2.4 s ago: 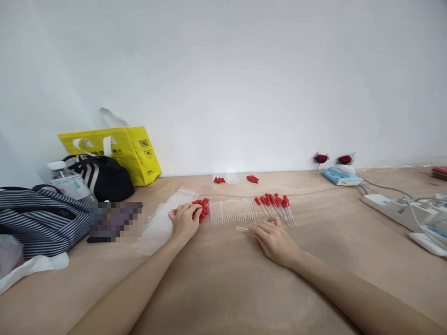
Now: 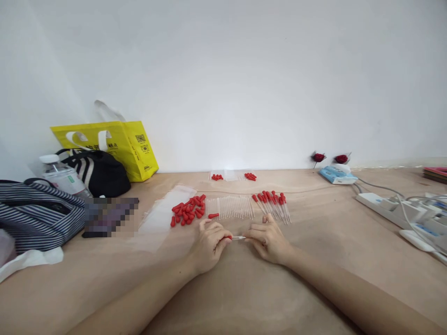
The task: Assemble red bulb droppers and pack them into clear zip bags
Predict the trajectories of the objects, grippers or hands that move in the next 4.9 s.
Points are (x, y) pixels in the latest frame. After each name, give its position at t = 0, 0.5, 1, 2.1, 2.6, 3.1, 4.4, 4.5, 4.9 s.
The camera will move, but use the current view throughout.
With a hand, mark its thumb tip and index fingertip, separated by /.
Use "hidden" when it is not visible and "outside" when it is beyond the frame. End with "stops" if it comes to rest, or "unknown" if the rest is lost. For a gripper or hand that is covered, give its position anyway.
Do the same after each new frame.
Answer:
red rubber bulb: (228, 237) (229, 240) (229, 239) (257, 194) hidden hidden hidden hidden hidden
red rubber bulb: (213, 216) (213, 216) (213, 216) (213, 213) (227, 233) (226, 227) (226, 236) stops
clear glass dropper tube: hidden hidden hidden hidden hidden (245, 219) (237, 238) stops
left hand: (229, 237)/(232, 241) (231, 242)/(233, 246) (231, 240)/(232, 244) (210, 215)/(211, 215) (228, 238)/(233, 233) (225, 231)/(230, 228) (230, 239)/(231, 244) (230, 239)/(231, 244) (228, 235)/(230, 241)
right hand: (248, 238)/(243, 241) (246, 239)/(242, 244) (243, 238)/(240, 243) (258, 200)/(261, 203) (256, 207)/(254, 207) (254, 225)/(247, 222) (252, 239)/(238, 239) stops

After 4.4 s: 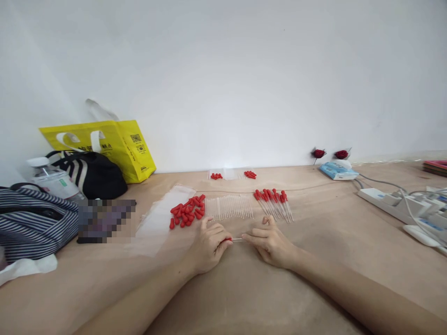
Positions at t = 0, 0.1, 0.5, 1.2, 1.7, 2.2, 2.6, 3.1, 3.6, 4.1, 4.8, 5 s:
red rubber bulb: (228, 239) (228, 240) (226, 237) (227, 234) (231, 236) (230, 235) (233, 227) (258, 195) hidden hidden hidden hidden
clear glass dropper tube: (238, 239) (238, 240) (237, 238) (240, 233) (241, 235) (239, 234) (244, 228) (265, 206) hidden hidden hidden hidden
red rubber bulb: hidden hidden hidden hidden hidden hidden hidden hidden hidden (195, 217) (231, 237) (228, 238)
clear glass dropper tube: hidden hidden hidden hidden hidden hidden hidden hidden hidden hidden (259, 216) (255, 226)
left hand: (231, 240)/(233, 246) (231, 240)/(232, 245) (229, 237)/(231, 243) (232, 237)/(234, 231) (230, 235)/(235, 237) (232, 234)/(233, 237) (232, 237)/(233, 225) (221, 231)/(222, 226) (218, 226)/(216, 226) (201, 217)/(197, 215) (225, 237)/(229, 240) (220, 243)/(227, 237)
right hand: (254, 239)/(239, 240) (255, 241)/(238, 239) (254, 241)/(238, 238) (247, 233)/(242, 235) (248, 235)/(243, 237) (246, 233)/(241, 236) (250, 227)/(248, 229) (268, 199)/(268, 203) (256, 201)/(258, 207) (250, 202)/(254, 205) (260, 215)/(260, 217) (259, 229)/(256, 230)

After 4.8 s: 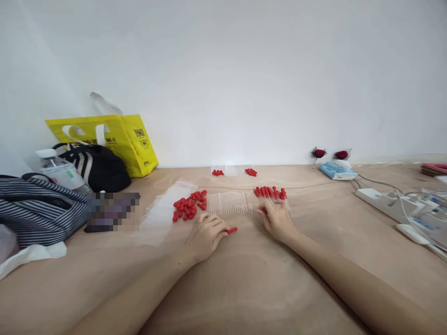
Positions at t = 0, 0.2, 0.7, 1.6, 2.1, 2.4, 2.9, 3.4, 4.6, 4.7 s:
red rubber bulb: (231, 230) (229, 232) (232, 228) (231, 231) (231, 235) (230, 231) (227, 225) (254, 193) (249, 192) (249, 192)
clear glass dropper tube: (259, 211) (255, 221) (241, 227) (239, 232) (239, 235) (238, 232) (240, 227) hidden hidden hidden
red rubber bulb: hidden hidden hidden hidden hidden hidden hidden hidden (209, 208) (223, 226)
clear glass dropper tube: hidden hidden hidden hidden hidden hidden hidden hidden (244, 195) (243, 209)
left hand: (226, 230)/(229, 233) (221, 235)/(227, 230) (232, 230)/(237, 228) (231, 231)/(235, 235) (234, 236)/(235, 240) (233, 234)/(235, 236) (231, 236)/(232, 221) (210, 216)/(210, 210) (208, 209)/(211, 208) (219, 223)/(224, 225)
right hand: (260, 210)/(260, 212) (258, 223)/(256, 225) (250, 231)/(243, 230) (247, 236)/(236, 235) (246, 235)/(239, 239) (242, 232)/(238, 234) (249, 229)/(245, 228) (259, 202)/(258, 201) (250, 201)/(251, 201) (250, 212)/(250, 214)

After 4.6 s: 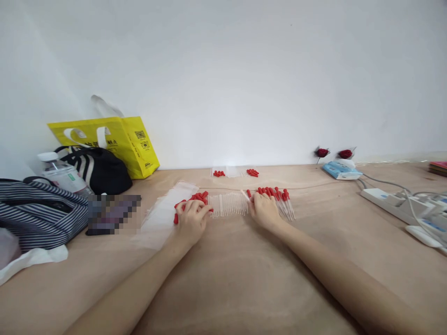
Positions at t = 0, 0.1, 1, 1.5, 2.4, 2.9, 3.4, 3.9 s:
red rubber bulb: (210, 210) (225, 229) (228, 232) (234, 229) (232, 236) (233, 239) (230, 236) (254, 197)
clear glass dropper tube: (246, 196) (244, 211) (243, 230) (243, 228) (243, 235) (241, 238) (242, 235) (262, 204)
left hand: (209, 211)/(212, 210) (221, 225)/(226, 228) (233, 233)/(229, 225) (232, 229)/(237, 226) (234, 235)/(236, 240) (236, 239)/(237, 243) (235, 236)/(234, 239) (218, 218)/(216, 206)
right hand: (251, 202)/(253, 203) (252, 214)/(252, 216) (251, 229)/(247, 231) (252, 229)/(251, 232) (250, 234)/(244, 235) (247, 236)/(242, 241) (249, 234)/(244, 236) (263, 208)/(260, 203)

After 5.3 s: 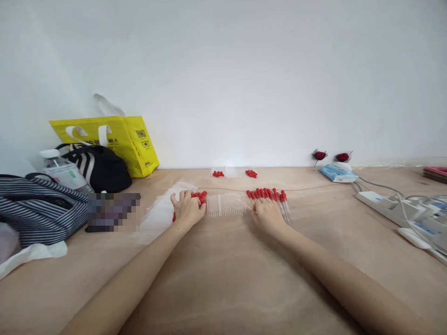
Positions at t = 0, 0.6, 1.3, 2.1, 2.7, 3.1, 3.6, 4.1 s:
red rubber bulb: hidden (216, 234) (229, 226) (228, 233) (228, 236) (226, 233) (266, 196) (276, 199)
clear glass dropper tube: (249, 207) (244, 228) (238, 227) (237, 235) (236, 237) (236, 232) hidden hidden
left hand: (205, 202)/(200, 208) (215, 237)/(217, 232) (228, 229)/(233, 230) (229, 233)/(232, 238) (231, 237)/(233, 240) (231, 234)/(233, 236) (221, 230)/(217, 205) (221, 229)/(222, 218)
right hand: (254, 210)/(255, 210) (253, 232)/(251, 223) (246, 229)/(246, 233) (244, 236)/(243, 241) (242, 235)/(240, 240) (240, 232)/(237, 234) (268, 205)/(267, 206) (278, 204)/(276, 205)

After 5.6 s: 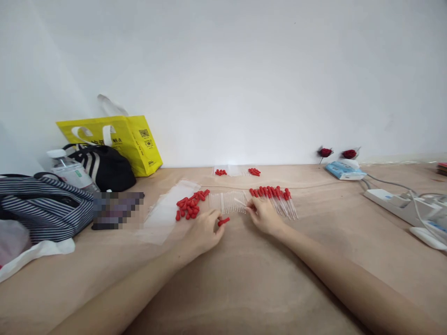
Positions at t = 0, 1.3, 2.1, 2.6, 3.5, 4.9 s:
red rubber bulb: (223, 221) (226, 227) (229, 234) (225, 235) (262, 196) hidden
clear glass dropper tube: (241, 204) (236, 230) (240, 234) (239, 233) hidden hidden
left hand: (222, 223)/(222, 224) (228, 227)/(230, 231) (233, 235)/(235, 238) (233, 236)/(228, 238) (225, 227)/(226, 223) (225, 226)/(222, 224)
right hand: (248, 208)/(247, 209) (246, 236)/(240, 236) (245, 233)/(242, 237) (246, 234)/(241, 232) (260, 199)/(263, 201) (259, 228)/(263, 230)

